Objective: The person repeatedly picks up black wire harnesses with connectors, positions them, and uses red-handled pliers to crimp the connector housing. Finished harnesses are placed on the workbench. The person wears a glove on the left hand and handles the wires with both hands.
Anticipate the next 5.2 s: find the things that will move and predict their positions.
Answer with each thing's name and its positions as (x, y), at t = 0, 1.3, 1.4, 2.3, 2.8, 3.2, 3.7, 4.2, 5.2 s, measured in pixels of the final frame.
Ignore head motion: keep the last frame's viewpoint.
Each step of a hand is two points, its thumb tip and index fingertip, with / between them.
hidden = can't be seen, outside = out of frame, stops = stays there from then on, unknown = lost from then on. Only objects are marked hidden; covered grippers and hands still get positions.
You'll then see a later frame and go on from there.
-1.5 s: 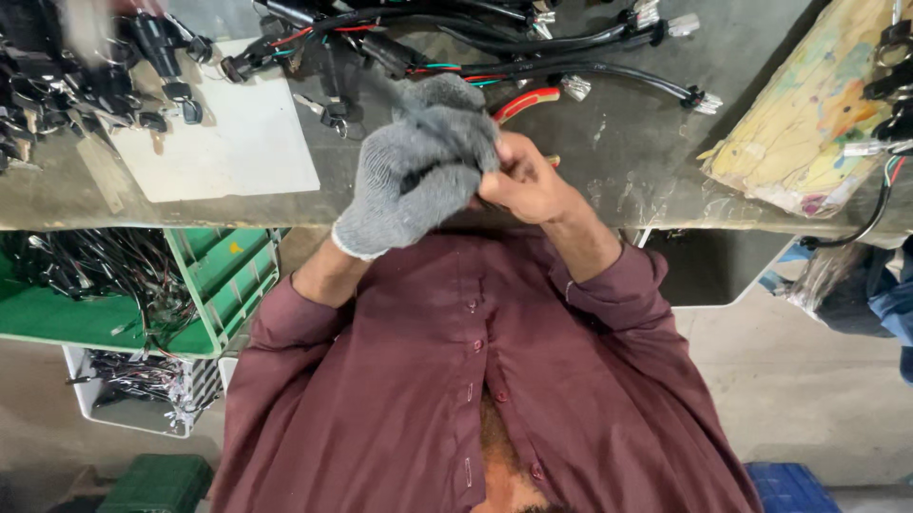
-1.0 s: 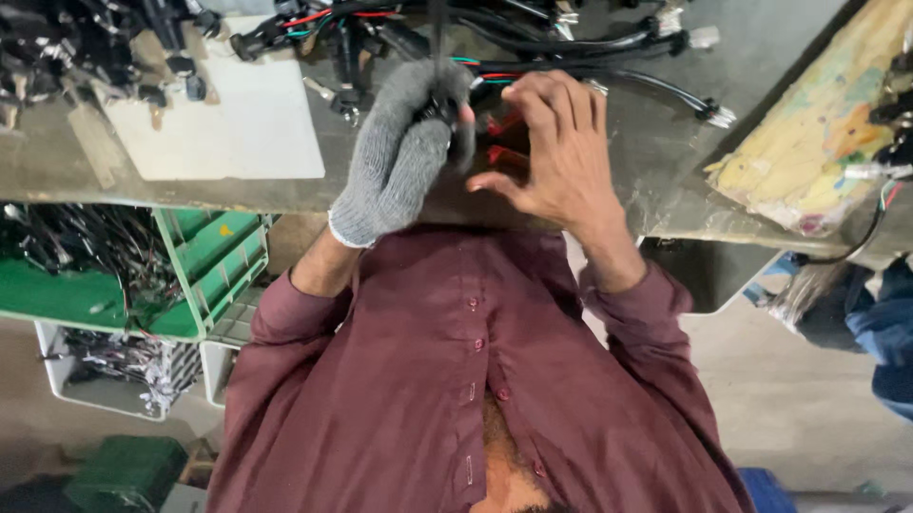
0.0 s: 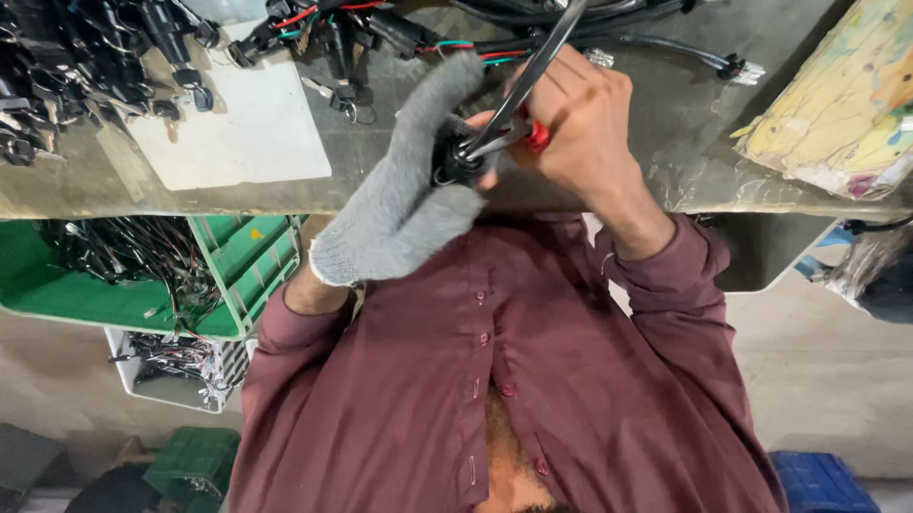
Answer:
red-handled pliers: (525, 131) (525, 154) (523, 153) (505, 93) stops
black wire harness with key switch: (506, 111) (522, 143) (522, 139) (355, 8) hidden hidden hidden hidden hidden
black wire harness with key switch: hidden hidden hidden hidden (548, 81) (430, 155) (562, 148) (575, 86) (442, 96)
left hand: (472, 179)/(455, 74) (477, 203)/(490, 109) (473, 209)/(490, 116) (300, 27)/outside (497, 145)/(513, 118) (467, 92)/(474, 70) (520, 196)/(537, 160) (500, 134)/(508, 102) (496, 115)/(471, 79)
right hand: (484, 120)/(520, 97) (479, 139)/(506, 119) (486, 139)/(507, 119) unknown

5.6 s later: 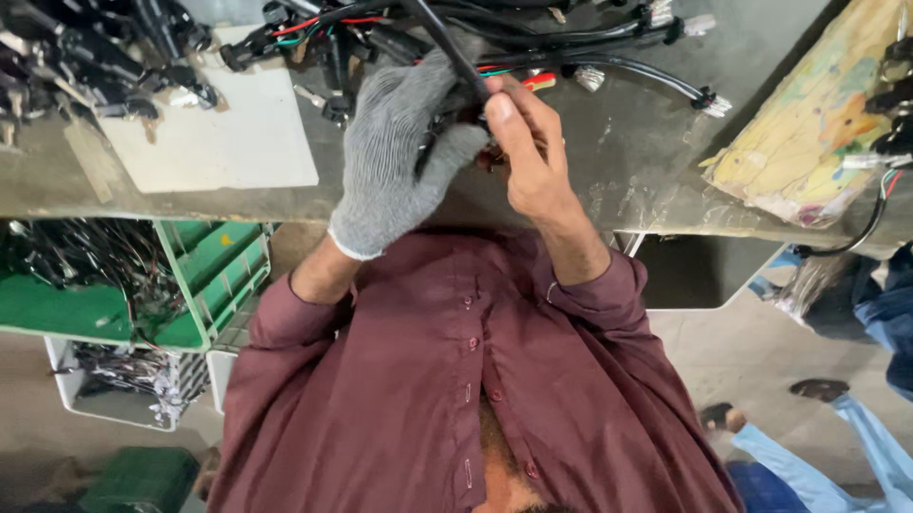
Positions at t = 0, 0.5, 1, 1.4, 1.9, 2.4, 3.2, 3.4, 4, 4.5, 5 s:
red-handled pliers: (535, 84) (535, 84) (535, 84) (481, 148) (524, 137) (518, 151) (521, 168) (514, 171) (497, 160) (476, 123) (476, 123)
black wire harness with key switch: (459, 64) (432, 97) (462, 84) (435, 93) (496, 132) (492, 136) (493, 119) (497, 122) (498, 140) hidden hidden
left hand: (480, 120)/(454, 48) (470, 173)/(485, 134) (464, 138)/(472, 97) (419, 135)/(427, 99) (450, 189)/(457, 151) (473, 208)/(454, 119) (451, 189)/(443, 137) (445, 183)/(447, 136) (454, 208)/(445, 129) (275, 94)/(221, 47) (444, 166)/(442, 135)
right hand: (493, 112)/(474, 93) (473, 159)/(461, 146) (486, 135)/(491, 103) (484, 167)/(504, 108) (486, 147)/(510, 127) (470, 146)/(503, 121) (500, 162)/(524, 147) (484, 171)/(511, 146) (466, 157)/(489, 130) (520, 89)/(518, 58) (629, 52)/(661, 24)

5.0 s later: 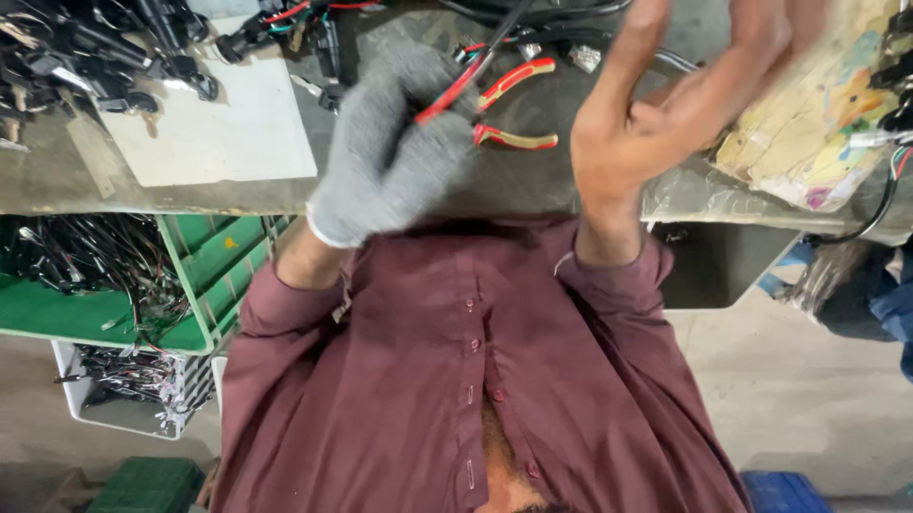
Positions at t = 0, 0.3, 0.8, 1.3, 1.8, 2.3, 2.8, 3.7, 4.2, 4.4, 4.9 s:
red-handled pliers: (496, 117) (496, 117) (496, 117) (496, 117) (496, 117) (496, 117) (496, 117) (496, 117) (496, 117) (486, 127) (515, 120)
black wire harness with key switch: (468, 78) (526, 67) (397, 119) (569, 230) (590, 104) (398, 115) (399, 115) (422, 170) (407, 66) (437, 63) (518, 122)
left hand: (456, 146)/(454, 116) (485, 129)/(495, 98) (415, 119)/(426, 106) (566, 270)/(557, 201) (484, 177)/(508, 179) (451, 123)/(447, 87) (475, 132)/(442, 99) (481, 215)/(493, 181) (422, 97)/(426, 51) (419, 116)/(426, 81) (478, 168)/(473, 115)
right hand: (633, 28)/outside (526, 107)/(484, 92) (435, 154)/(433, 124) (861, 243)/(698, 219) outside (469, 133)/(497, 76) (489, 134)/(477, 80) (504, 203)/(466, 151) (454, 166)/(492, 85) (481, 152)/(504, 94) (480, 121)/(512, 108)

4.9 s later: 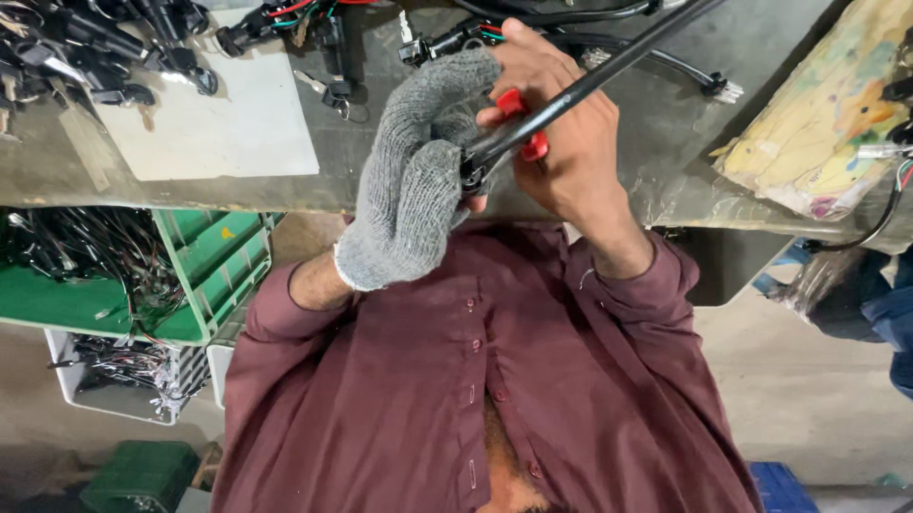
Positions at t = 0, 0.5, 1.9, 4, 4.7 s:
red-handled pliers: (522, 127) (515, 142) (505, 151) (506, 115) (506, 115)
black wire harness with key switch: (525, 128) (502, 120) (510, 114) hidden hidden
black wire harness with key switch: (573, 38) (573, 38) (573, 38) (562, 70) (588, 35)
left hand: (484, 174)/(479, 120) (472, 209)/(456, 103) (481, 180)/(466, 98) (453, 87)/(429, 22) outside
right hand: (486, 125)/(519, 113) (483, 150)/(500, 118) (471, 146)/(502, 121) (602, 60)/(610, 53) outside

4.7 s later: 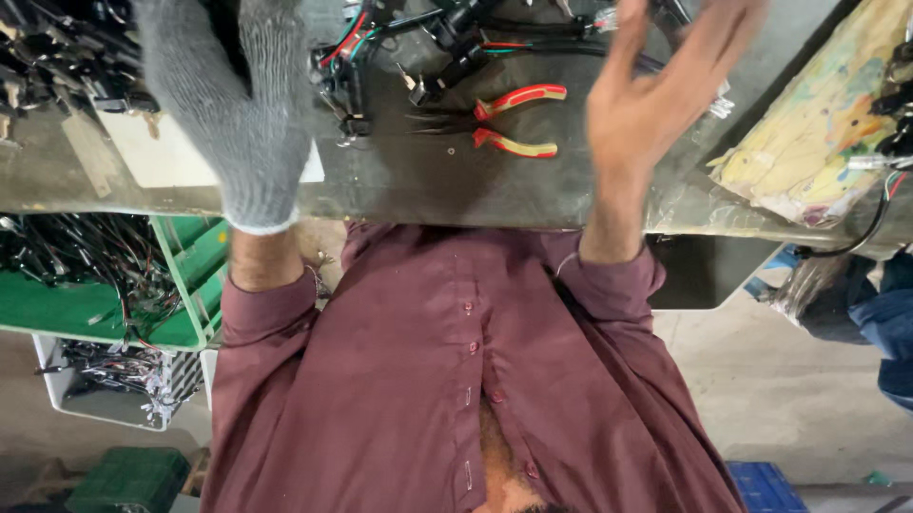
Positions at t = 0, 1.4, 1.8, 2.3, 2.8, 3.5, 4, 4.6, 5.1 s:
black wire harness with key switch: hidden (382, 167) (561, 196) (509, 160) (425, 137) (436, 99) (446, 95) (479, 80) (487, 100)
left hand: outside (396, 120)/(402, 82) (548, 245)/(570, 203) (485, 163)/(494, 144) (476, 141)/(472, 101) (483, 142)/(475, 83) (476, 170)/(499, 126) (479, 144)/(493, 88) (461, 167)/(472, 139)
right hand: (637, 2)/outside (422, 189)/(422, 159) (575, 230)/(547, 213) (873, 86)/(805, 38) (500, 137)/(499, 77) (494, 144)/(488, 107) (483, 154)/(492, 156) (505, 134)/(510, 99) (491, 141)/(524, 98)

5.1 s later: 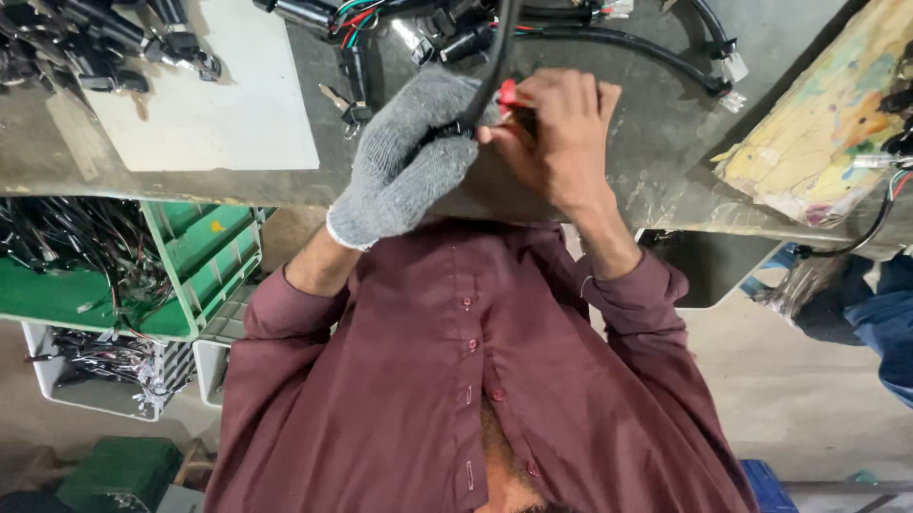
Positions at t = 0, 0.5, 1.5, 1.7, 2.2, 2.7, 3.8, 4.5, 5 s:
red-handled pliers: (508, 98) (528, 136) (522, 154) (519, 156) (521, 153) (503, 138) (557, 93) stops
black wire harness with key switch: (489, 86) (527, 126) (509, 118) (513, 112) (516, 106) (545, 165) hidden hidden hidden
black wire harness with key switch: (359, 10) (359, 10) (359, 10) (359, 10) (359, 10) (359, 10) (389, 37) (402, 280) (458, 129)
left hand: (461, 155)/(473, 126) (459, 171)/(471, 112) (492, 186)/(466, 108) (484, 177)/(467, 114) (460, 171)/(464, 115) (478, 233)/(509, 153) (360, 34)/(347, 19) (422, 149)/(436, 113) (418, 137)/(444, 107)
right hand: (491, 130)/(527, 86) (487, 128)/(516, 110) (497, 148)/(518, 125) (486, 145)/(519, 132) (499, 150)/(522, 134) (478, 163)/(500, 141) (497, 103)/(560, 65) (393, 294)/(379, 269) (460, 161)/(485, 138)

